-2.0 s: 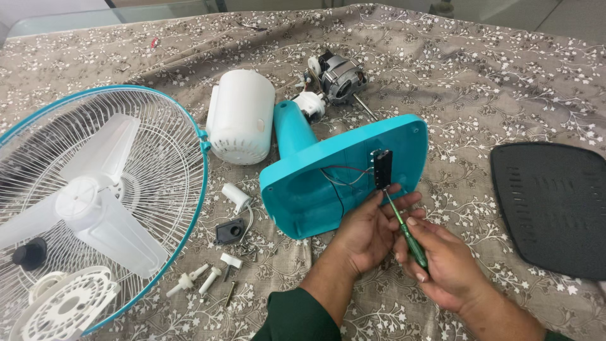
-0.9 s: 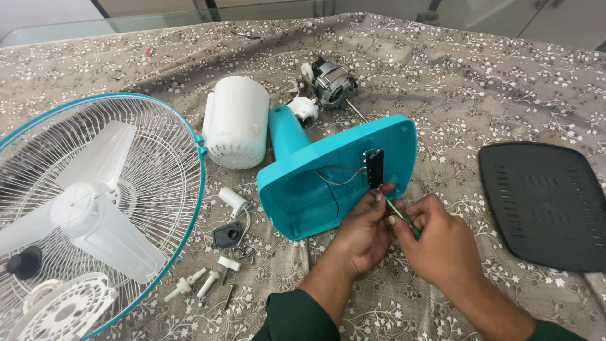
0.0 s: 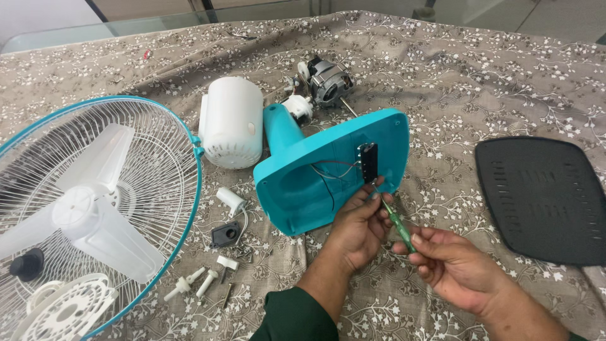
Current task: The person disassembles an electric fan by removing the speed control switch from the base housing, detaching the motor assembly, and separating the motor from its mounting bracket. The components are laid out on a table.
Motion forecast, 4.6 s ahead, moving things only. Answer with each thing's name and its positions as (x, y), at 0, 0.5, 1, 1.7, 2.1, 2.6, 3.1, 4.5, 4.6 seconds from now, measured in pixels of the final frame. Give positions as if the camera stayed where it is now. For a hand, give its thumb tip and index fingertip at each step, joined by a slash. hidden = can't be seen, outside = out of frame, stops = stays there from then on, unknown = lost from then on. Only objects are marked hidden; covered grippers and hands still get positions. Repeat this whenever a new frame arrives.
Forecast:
green-handled screwdriver: (395, 219) (397, 216) (398, 215) (400, 213) (401, 208) (398, 211) (377, 224) (289, 270) (289, 271)
left hand: (376, 194)/(382, 180) (386, 199)/(393, 198) (387, 201)/(394, 194) (389, 204)/(398, 193) (395, 209)/(404, 200) (393, 204)/(401, 197) (374, 208)/(391, 201) (307, 269)/(299, 271) (307, 269)/(300, 272)
right hand: (420, 238)/(404, 232) (410, 242)/(410, 228) (414, 238)/(405, 225) (405, 249)/(406, 223) (404, 239)/(416, 208) (409, 240)/(399, 223) (414, 212)/(411, 193) (373, 188)/(381, 183) (370, 191)/(383, 183)

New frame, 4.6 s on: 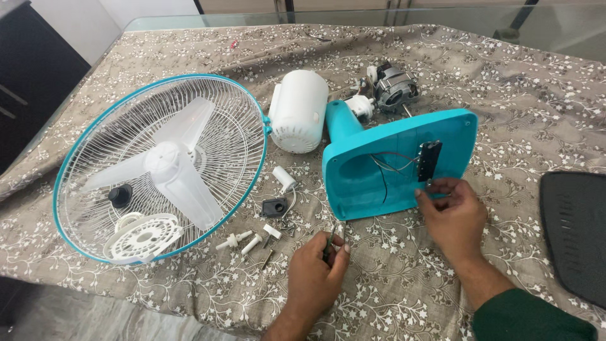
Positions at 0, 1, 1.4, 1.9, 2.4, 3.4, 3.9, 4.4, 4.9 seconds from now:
green-handled screwdriver: (329, 245) (330, 245) (330, 246) (292, 259) (224, 274) (252, 268) (406, 234) (448, 193) (463, 180)
small metal screw: (428, 185) (427, 185) (428, 187) (406, 216) (293, 255) hidden hidden hidden hidden
left hand: (347, 247)/(339, 249) (347, 248)/(340, 249) (347, 249)/(340, 249) (310, 256)/(305, 257) (235, 265)/(232, 267) (268, 257)/(269, 249) (420, 229)/(415, 238) (440, 173)/(431, 162) (446, 162)/(438, 124)
right hand: (420, 191)/(435, 185) (424, 190)/(432, 188) (427, 193)/(433, 192) (407, 218)/(411, 211) (299, 262)/(297, 254) (321, 290)/(315, 246) (417, 251)/(415, 228) (461, 193)/(438, 201) (473, 172)/(448, 179)

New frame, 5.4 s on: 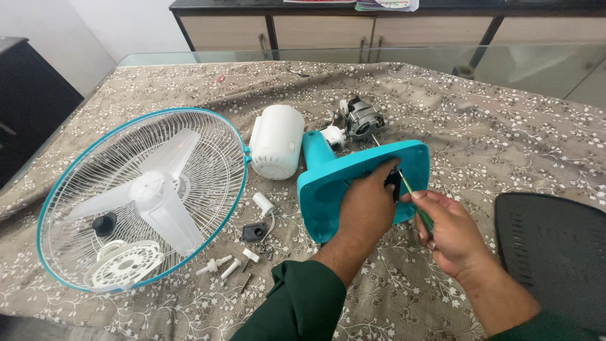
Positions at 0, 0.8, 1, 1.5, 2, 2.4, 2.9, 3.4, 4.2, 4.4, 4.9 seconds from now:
green-handled screwdriver: (417, 203) (419, 197) (419, 196) (419, 193) (421, 192) (419, 188) (421, 186) (422, 187) (405, 253) stops
left hand: (393, 188)/(395, 161) (389, 186)/(395, 160) (390, 186)/(397, 161) (392, 188)/(398, 163) (391, 187)/(398, 162) (391, 186)/(398, 161) (392, 188)/(398, 162) (393, 188)/(398, 162) (385, 215)/(378, 171) (384, 214)/(378, 169) (376, 210)/(389, 163)
right hand: (418, 196)/(404, 203) (424, 189)/(408, 197) (418, 193)/(414, 198) (412, 192)/(426, 194) (414, 196)/(421, 189) (417, 189)/(425, 189) (421, 185)/(429, 180) (420, 185)/(430, 177) (402, 253)/(404, 241) (400, 240)/(402, 230) (395, 176)/(403, 172)

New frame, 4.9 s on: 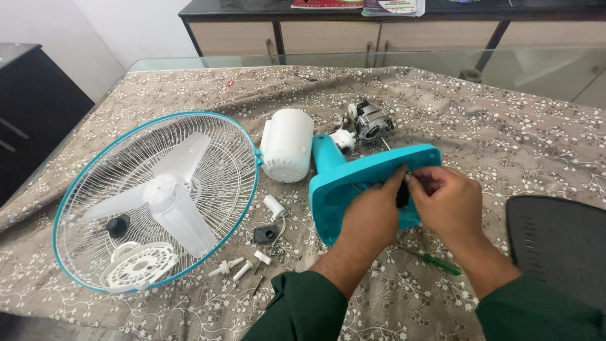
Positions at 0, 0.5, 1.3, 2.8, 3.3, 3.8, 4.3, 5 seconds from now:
small metal screw: (408, 173) (408, 175) (407, 173) (411, 175) (411, 215) (399, 252) (380, 269) hidden
left hand: (390, 212)/(403, 165) (390, 201)/(404, 163) (387, 200)/(402, 163) (392, 200)/(406, 163) (401, 205)/(398, 162) (400, 243)/(395, 232) (382, 273)/(376, 271) (281, 276)/(279, 267)
right hand: (409, 178)/(416, 174) (411, 179)/(420, 170) (411, 177)/(415, 170) (413, 177)/(418, 172) (414, 217)/(417, 212) (403, 259)/(402, 252) (383, 274)/(387, 254) (369, 287)/(372, 276)

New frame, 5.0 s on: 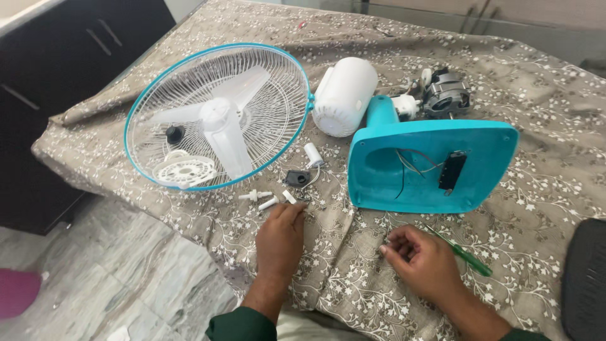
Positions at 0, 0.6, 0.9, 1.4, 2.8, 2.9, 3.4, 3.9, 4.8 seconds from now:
black speed switch with white buttons: (453, 170) (450, 169) (453, 165) (442, 180) (389, 221) (395, 220) (410, 217) stops
bunch of thin colored wires: (417, 164) (417, 164) (417, 164) (417, 164) (417, 164) (417, 164) (391, 185) stops
left hand: (303, 211)/(304, 204) (304, 213)/(301, 204) (305, 212)/(302, 205) (306, 215)/(302, 210) (363, 219)/(366, 208) (372, 223)/(373, 212) (399, 208)/(403, 210) (395, 207)/(398, 214) (390, 203)/(393, 211)
right hand: (383, 250)/(390, 242) (437, 184)/(474, 170) (443, 178)/(465, 170) (433, 193)/(455, 181) (384, 229)/(397, 206) (390, 229)/(403, 208) (407, 224)/(415, 200) (405, 224)/(414, 200) (405, 229)/(409, 204)

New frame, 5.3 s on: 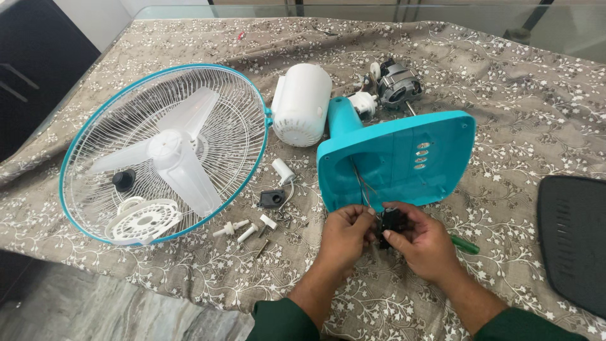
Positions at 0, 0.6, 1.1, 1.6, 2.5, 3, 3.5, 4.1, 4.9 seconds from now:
black speed switch with white buttons: (391, 225) (392, 227) (394, 230) (403, 230) (397, 242) (342, 247) (193, 250) (193, 224) (234, 203)
left hand: (374, 210)/(377, 218) (373, 210)/(377, 219) (367, 210)/(370, 219) (373, 215)/(377, 221) (382, 262)/(374, 237) (335, 269)/(332, 253) (194, 265)/(182, 251) (190, 234)/(177, 223) (227, 207)/(220, 201)
right hand: (386, 235)/(385, 207) (388, 235)/(386, 209) (390, 239)/(389, 213) (401, 233)/(400, 210) (413, 246)/(399, 219) (356, 253)/(344, 229) (308, 273)/(300, 257) (307, 271)/(307, 259) (310, 268)/(312, 261)

